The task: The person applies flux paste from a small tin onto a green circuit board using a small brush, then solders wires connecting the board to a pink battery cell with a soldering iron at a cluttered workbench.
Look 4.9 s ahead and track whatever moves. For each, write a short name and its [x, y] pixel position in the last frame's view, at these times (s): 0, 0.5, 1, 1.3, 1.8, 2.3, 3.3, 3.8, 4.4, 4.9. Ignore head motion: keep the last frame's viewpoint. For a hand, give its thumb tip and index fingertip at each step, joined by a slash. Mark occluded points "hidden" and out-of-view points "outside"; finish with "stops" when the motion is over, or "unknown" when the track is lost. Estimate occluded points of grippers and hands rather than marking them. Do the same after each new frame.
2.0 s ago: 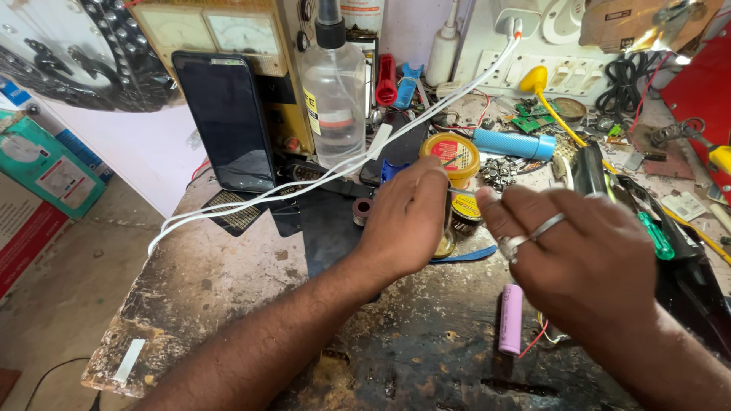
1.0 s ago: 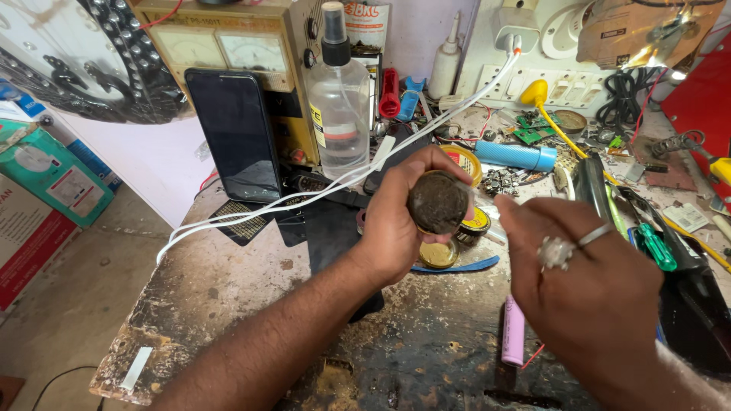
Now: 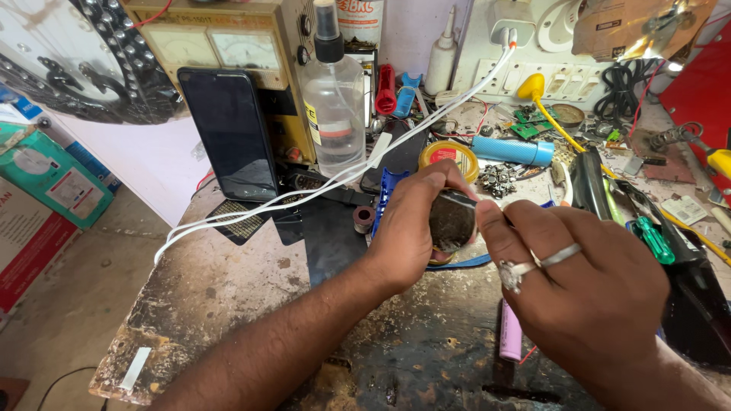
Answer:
round tin with dark flux residue: [451, 220] [443, 212] [449, 220] [448, 235] [446, 228] [437, 215] [446, 222] [439, 227] [455, 229] [454, 238]
black metal tweezers: [466, 203] [483, 204] [469, 202] [451, 221] [458, 209] [472, 215] [476, 206] [439, 237] [461, 243] [455, 237]
left hand: [433, 178]/[464, 203] [422, 171]/[460, 195] [437, 171]/[467, 200] [451, 182]/[471, 217] [440, 183]/[464, 201] [425, 169]/[447, 194] [433, 172]/[466, 202] [440, 178]/[472, 225] [449, 194]/[467, 219] [456, 191]/[478, 226]
right hand: [509, 238]/[485, 205] [512, 227]/[502, 209] [506, 231]/[485, 200] [498, 243]/[466, 222] [510, 247]/[479, 212] [497, 239]/[498, 228] [506, 229]/[495, 212] [484, 261]/[456, 237] [514, 295]/[482, 246] [513, 265]/[473, 237]

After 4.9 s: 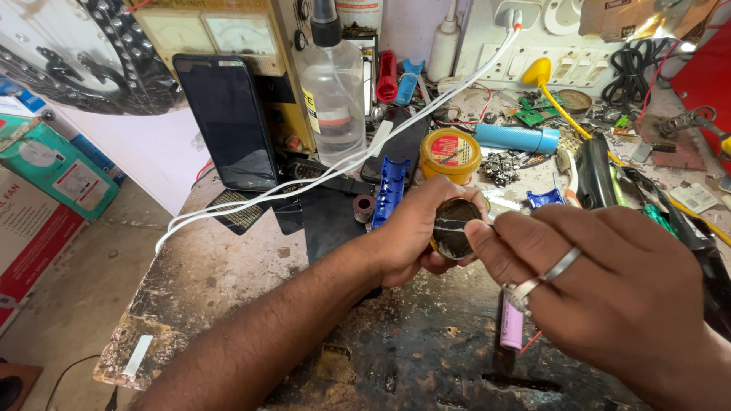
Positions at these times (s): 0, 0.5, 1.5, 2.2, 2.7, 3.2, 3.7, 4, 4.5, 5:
round tin with dark flux residue: [456, 228] [451, 212] [438, 183] [395, 244] [409, 218] [404, 223] [420, 243] [419, 249] [407, 231] [387, 222]
black metal tweezers: [456, 226] [470, 197] [457, 213] [424, 279] [439, 247] [494, 247] [464, 246] [434, 253] [461, 277] [453, 287]
left hand: [458, 180]/[481, 216] [443, 167]/[443, 192] [412, 152]/[452, 167] [355, 219]/[409, 221] [373, 194]/[420, 194] [377, 183]/[432, 204] [387, 185]/[448, 222] [384, 196]/[439, 228] [350, 182]/[426, 211] [327, 196]/[394, 197]
right hand: [515, 254]/[474, 226] [511, 224]/[487, 196] [472, 238]/[480, 232] [451, 316]/[437, 300] [457, 274]/[448, 253] [509, 276]/[502, 249] [481, 261]/[507, 292] [449, 280]/[445, 255] [474, 294]/[476, 271] [471, 308]/[466, 293]

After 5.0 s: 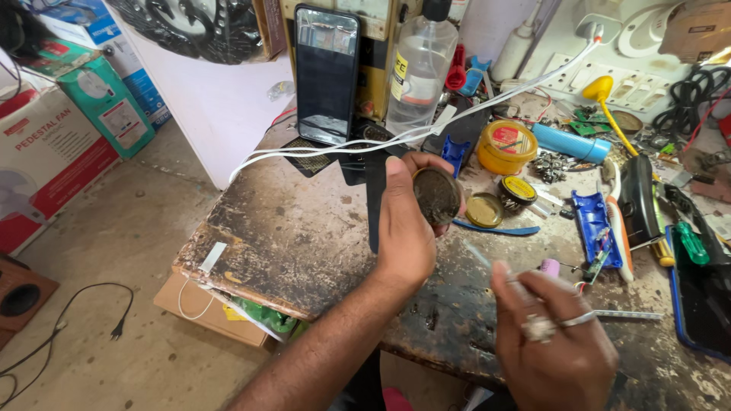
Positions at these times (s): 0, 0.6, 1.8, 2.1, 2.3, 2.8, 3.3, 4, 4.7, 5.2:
round tin with dark flux residue: [436, 195] [436, 195] [446, 206] [439, 197] [440, 199] [457, 208] [456, 203] [456, 206] [486, 235] [472, 275]
black metal tweezers: [488, 263] [470, 255] [459, 241] [471, 245] [460, 229] [486, 278] [501, 274] [495, 245] [607, 263] [598, 261]
left hand: [390, 161]/[446, 176] [400, 166]/[441, 171] [412, 180]/[450, 180] [402, 168]/[442, 173] [402, 169]/[442, 171] [420, 171]/[462, 184] [418, 171]/[459, 175] [421, 171]/[462, 181] [488, 213]/[497, 208] [487, 256]/[468, 205]
right hand: [500, 285]/[501, 269] [479, 277]/[486, 259] [460, 268]/[465, 266] [474, 272]/[486, 274] [462, 258]/[470, 257] [497, 271]/[484, 250] [504, 267]/[499, 251] [490, 262]/[506, 243] [608, 289]/[617, 267] [609, 286]/[614, 264]

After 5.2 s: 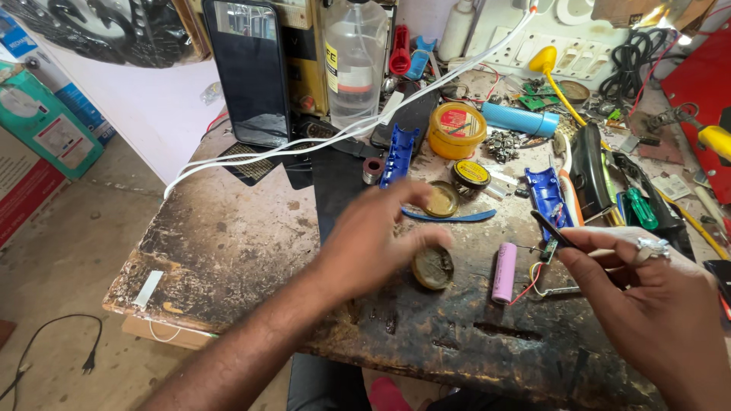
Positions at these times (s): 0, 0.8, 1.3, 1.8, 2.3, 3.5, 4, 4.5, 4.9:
black metal tweezers: [559, 234] [565, 228] [551, 151] [522, 162] [515, 181] [507, 196] [512, 199] [532, 213] [565, 207]
small yellow tin of tan flux paste: [439, 200] [456, 175] [484, 158] [484, 172] [479, 167] [487, 160] [484, 169] [471, 162] [442, 191]
left hand: [449, 243]/[427, 193] [449, 203]/[458, 133] [473, 204]/[473, 124] [482, 216]/[486, 134] [482, 206]/[462, 157] [478, 204]/[447, 154] [480, 215]/[456, 164] [469, 204]/[436, 145] [445, 223]/[432, 173]
right hand: [570, 257]/[574, 235] [569, 245]/[575, 228] [582, 177]/[576, 160] [584, 213]/[547, 165] [560, 219]/[537, 182] [543, 221]/[534, 200] [539, 215]/[542, 207] [553, 225]/[545, 216] [585, 219]/[571, 205]

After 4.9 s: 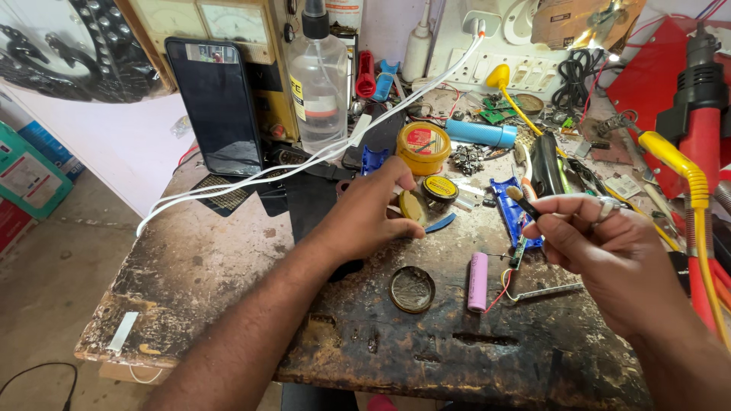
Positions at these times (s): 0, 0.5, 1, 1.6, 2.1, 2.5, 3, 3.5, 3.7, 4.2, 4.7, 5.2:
round tin with dark flux residue: [411, 289] [411, 289] [428, 266] [434, 266] [434, 258] [436, 253] [439, 246] [442, 238] [428, 228] [425, 266] stops
black metal tweezers: [532, 211] [502, 242] [491, 276] [471, 283] [495, 277] [481, 270] [478, 276] [492, 257] [478, 262] [489, 192] [433, 180] [419, 198]
small yellow tin of tan flux paste: [412, 208] [404, 213] [404, 213] [404, 213] [404, 213] [404, 213] [404, 213] [404, 213] [404, 213] [404, 213] [404, 213] [399, 219]
black tin lid with yellow label: [440, 187] [440, 187] [440, 187] [440, 187] [440, 187] [440, 187] [440, 187] [440, 187] [440, 187] [440, 187] [416, 195] [407, 208]
left hand: [422, 236]/[406, 188] [440, 306]/[402, 207] [441, 301]/[418, 232] [464, 303]/[412, 242] [458, 293]/[403, 259] [460, 291]/[400, 249] [463, 287]/[398, 248] [459, 280]/[391, 240] [444, 263]/[371, 226] [441, 299]/[406, 245] [358, 207]/[346, 205] [369, 213]/[358, 209]
right hand: [551, 221]/[538, 209] [517, 258]/[507, 240] [501, 305]/[503, 279] [492, 304]/[487, 287] [561, 332]/[509, 281] [519, 306]/[495, 277] [504, 289]/[485, 276] [505, 281]/[502, 258] [496, 286]/[493, 267] [466, 212]/[479, 195] [418, 214]/[429, 180] [411, 232]/[419, 192]

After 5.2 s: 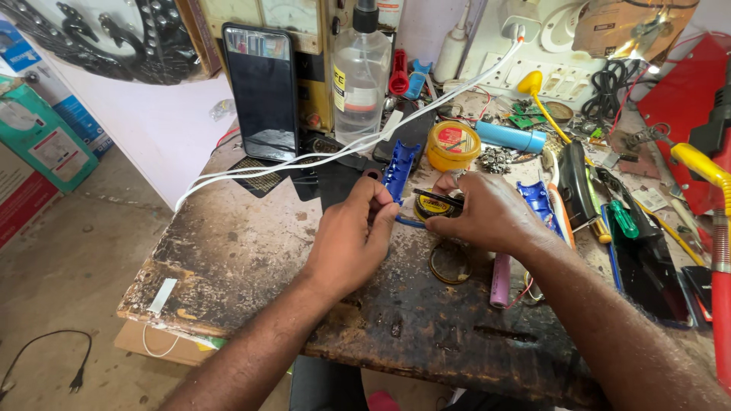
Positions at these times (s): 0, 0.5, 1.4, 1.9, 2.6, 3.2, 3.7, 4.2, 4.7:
round tin with dark flux residue: [451, 263] [451, 263] [451, 263] [451, 263] [451, 263] [451, 263] [451, 263] [438, 267] [492, 235]
black metal tweezers: [440, 198] [536, 152] [536, 173] [532, 177] [569, 194] [641, 211] [600, 189] [539, 203] [560, 304]
small yellow tin of tan flux paste: [428, 212] [459, 153] [477, 172] [485, 149] outside hidden hidden hidden hidden
black tin lid with yellow label: [433, 204] [473, 155] [483, 175] [491, 153] outside hidden hidden hidden hidden
left hand: [393, 208]/[382, 203] [461, 178]/[460, 135] [469, 204]/[468, 155] [476, 182]/[477, 139] outside outside [497, 104]/[474, 96] [441, 306]/[423, 240] [487, 277]/[483, 209]
right hand: [430, 230]/[441, 192] [476, 187]/[483, 153] [470, 218]/[475, 162] [468, 198]/[482, 150] [535, 184]/[556, 161] [584, 183]/[602, 170] [557, 189]/[568, 187] [542, 232]/[547, 216] [581, 304]/[561, 285]

